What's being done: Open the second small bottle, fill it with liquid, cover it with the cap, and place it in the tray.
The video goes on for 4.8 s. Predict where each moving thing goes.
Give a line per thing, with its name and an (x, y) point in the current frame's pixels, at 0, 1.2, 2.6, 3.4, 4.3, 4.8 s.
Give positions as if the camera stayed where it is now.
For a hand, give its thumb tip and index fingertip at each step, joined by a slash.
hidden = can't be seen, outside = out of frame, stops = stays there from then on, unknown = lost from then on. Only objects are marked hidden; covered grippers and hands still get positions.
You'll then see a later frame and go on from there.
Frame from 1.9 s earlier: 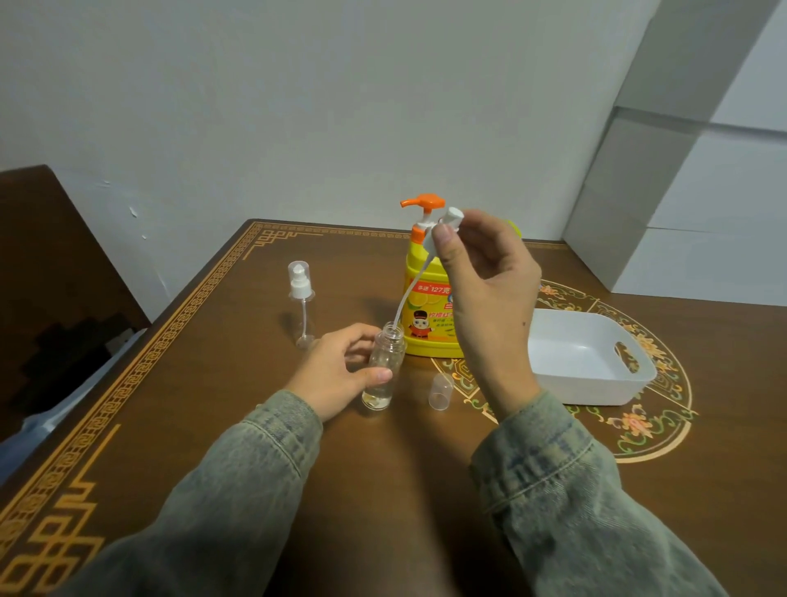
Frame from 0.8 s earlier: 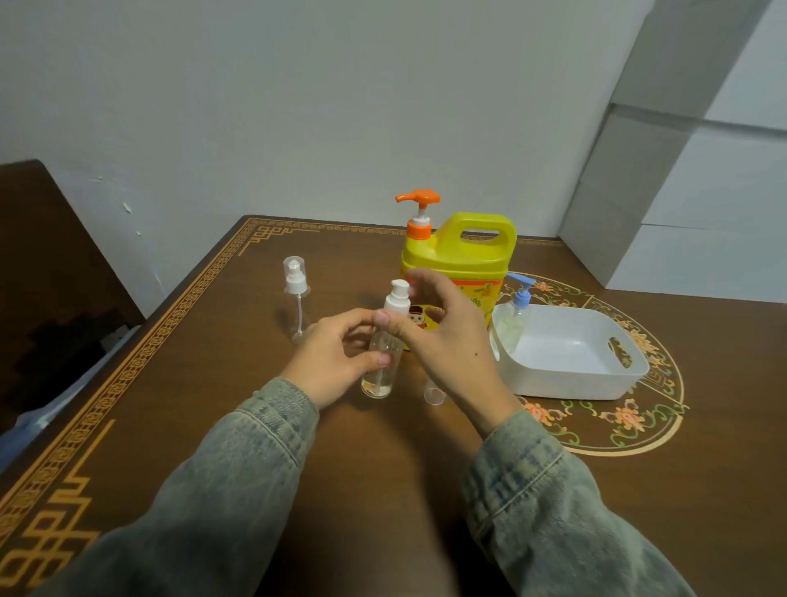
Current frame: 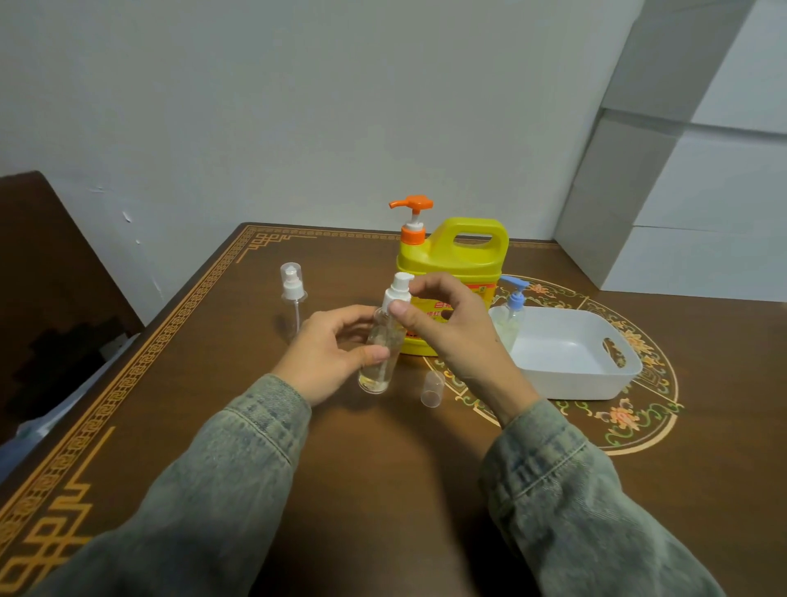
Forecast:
left hand: (385, 354)/(392, 315) (391, 358)/(394, 320) (402, 361)/(395, 322) (400, 361)/(393, 321) (397, 362)/(390, 322) (404, 360)/(401, 324)
right hand: (390, 306)/(402, 290) (399, 302)/(396, 269) (399, 307)/(403, 282) (413, 306)/(405, 275) (408, 302)/(404, 273) (408, 296)/(403, 281)

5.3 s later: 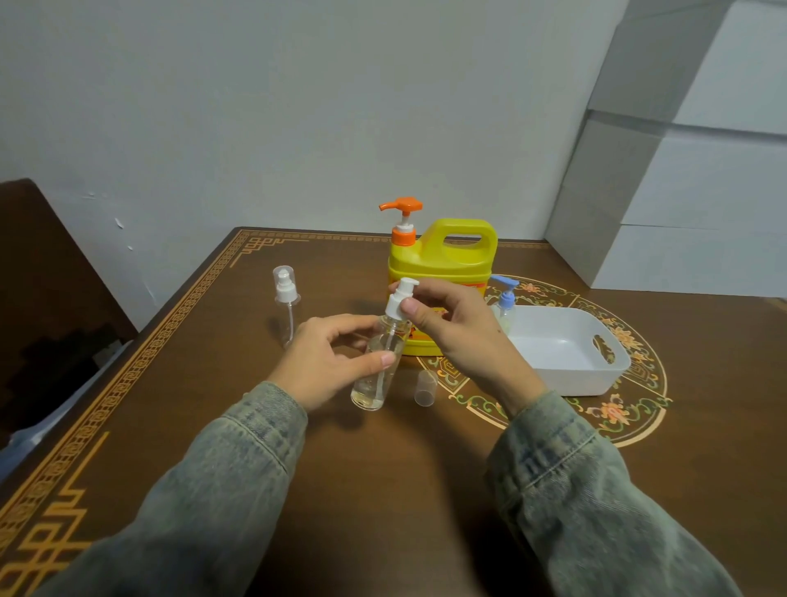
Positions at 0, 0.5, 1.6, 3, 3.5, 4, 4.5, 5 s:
right hand: (402, 300)/(391, 288) (407, 290)/(402, 279) (411, 300)/(402, 268) (411, 308)/(403, 286) (414, 298)/(406, 277) (409, 305)/(408, 288) (415, 310)/(405, 277) (412, 296)/(405, 285)

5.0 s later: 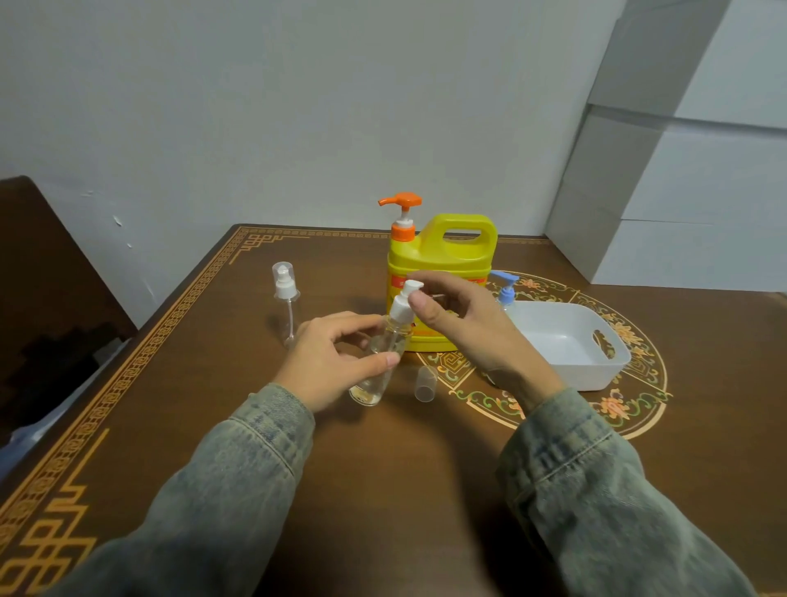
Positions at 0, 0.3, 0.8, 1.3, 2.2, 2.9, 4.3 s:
small clear bottle with liquid: (381, 363) (378, 363) (381, 369) (372, 350) (372, 340) (372, 351) (383, 371)
left hand: (397, 357)/(393, 322) (394, 356)/(392, 323) (400, 363)/(396, 325) (390, 349)/(387, 316) (394, 334)/(381, 316) (390, 343)/(380, 323) (397, 357)/(402, 337)
right hand: (411, 291)/(404, 280) (409, 310)/(402, 281) (393, 315)/(404, 311) (406, 303)/(402, 290) (396, 292)/(412, 296) (412, 312)/(404, 276) (412, 306)/(398, 285)

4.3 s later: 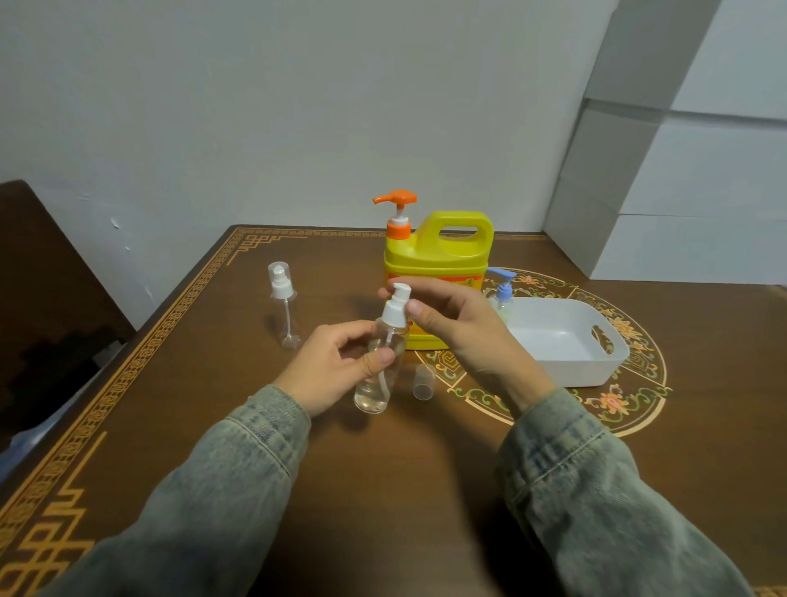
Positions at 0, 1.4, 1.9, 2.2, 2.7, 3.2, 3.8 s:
small clear bottle with liquid: (380, 369) (381, 367) (382, 369) (370, 368) (368, 377) (366, 382) (384, 378)
white pump head with tube: (396, 305) (397, 306) (398, 309) (378, 309) (376, 322) (389, 329) (406, 316)
clear plastic cap: (423, 382) (423, 382) (423, 382) (423, 382) (426, 372) (431, 283) (412, 305)
left hand: (394, 355)/(398, 336) (394, 362)/(391, 331) (397, 362)/(394, 332) (378, 360)/(376, 334) (377, 368)/(374, 343) (381, 373)/(379, 342) (404, 365)/(398, 337)
right hand: (407, 304)/(393, 283) (399, 311)/(398, 292) (401, 312)/(400, 293) (427, 306)/(417, 303) (415, 387)/(414, 372) (422, 277)/(423, 248) (405, 310)/(411, 291)

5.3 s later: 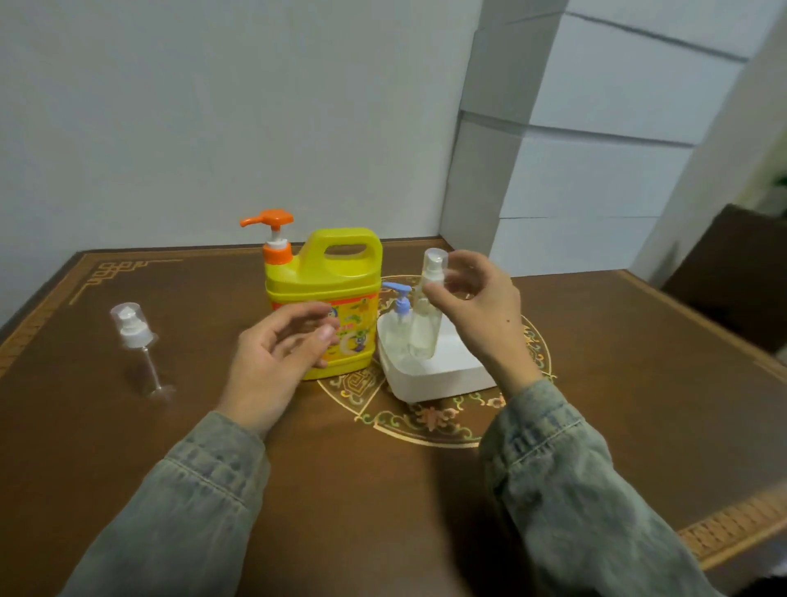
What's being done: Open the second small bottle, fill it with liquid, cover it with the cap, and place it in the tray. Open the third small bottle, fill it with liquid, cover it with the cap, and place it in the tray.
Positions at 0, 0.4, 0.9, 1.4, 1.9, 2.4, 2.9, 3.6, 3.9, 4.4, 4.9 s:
white pump head with tube: (434, 271) (440, 281) (430, 294) stops
clear plastic cap: (435, 262) (442, 273) (432, 288) stops
small empty clear bottle: (150, 370) (150, 370) (150, 370) (150, 370) (150, 370) (150, 370) (155, 374) (214, 443) (221, 441) (242, 439) (216, 439)
white pump head with tube: (133, 329) (133, 329) (133, 329) (133, 329) (133, 329) (133, 329) (193, 311) (222, 366) (223, 373) (245, 373) (256, 364)
clear plastic cap: (128, 318) (128, 318) (128, 318) (128, 318) (128, 318) (128, 318) (188, 304) (287, 367) (298, 414) (317, 434) (306, 445)
left hand: (331, 330)/(330, 310) (374, 320)/(373, 303) (386, 326)/(386, 308) (319, 323)/(322, 301) (122, 404)/(112, 373) (157, 368)/(122, 330) (174, 378)/(160, 339) (229, 438)/(218, 401) (232, 438)/(222, 396) (253, 437)/(242, 397) (245, 436)/(228, 384)
right hand: (425, 281)/(443, 257) (432, 286)/(444, 273) (425, 299)/(435, 286) (404, 289)/(417, 273) (185, 380)/(201, 344) (173, 336)/(185, 312) (154, 320)/(171, 300) (275, 379)/(295, 353) (290, 426)/(296, 398) (301, 432)/(303, 380) (211, 374)/(251, 368)

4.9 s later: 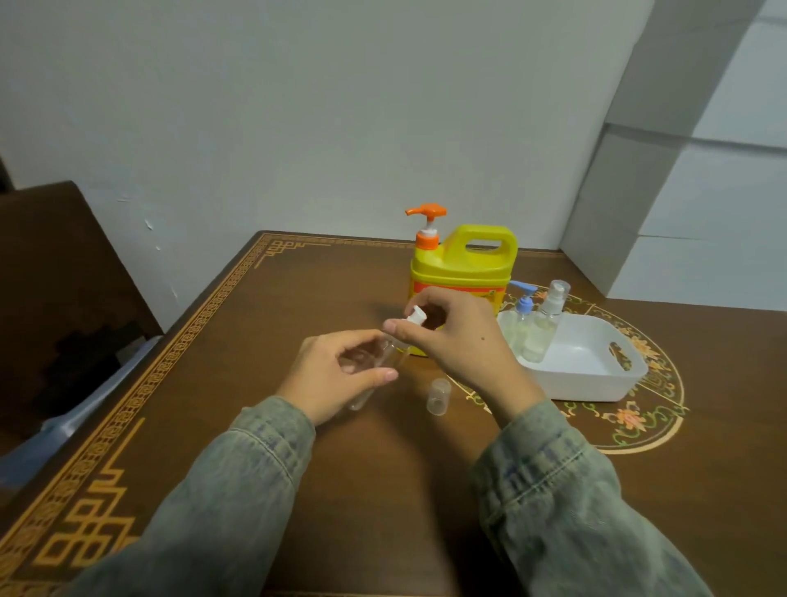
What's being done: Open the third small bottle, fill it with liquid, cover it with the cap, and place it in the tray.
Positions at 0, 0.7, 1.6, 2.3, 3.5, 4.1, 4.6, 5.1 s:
small empty clear bottle: (376, 372) (369, 371) (371, 374) (369, 371) (350, 354) (352, 356) (368, 284) (387, 231)
white pump head with tube: (412, 321) (404, 325) (404, 326) (408, 322) (402, 389) (394, 409) (400, 417) (400, 417)
left hand: (396, 376)/(391, 332) (394, 374)/(391, 334) (391, 380)/(386, 339) (389, 379)/(381, 340) (360, 362)/(353, 331) (361, 367)/(355, 334) (383, 292)/(373, 265) (403, 242)/(391, 218)
right hand: (384, 320)/(408, 323) (394, 334)/(394, 317) (381, 332)/(396, 314) (404, 332)/(396, 307) (393, 392)/(401, 382) (383, 400)/(399, 394) (438, 241)/(436, 227) (427, 223)/(427, 209)

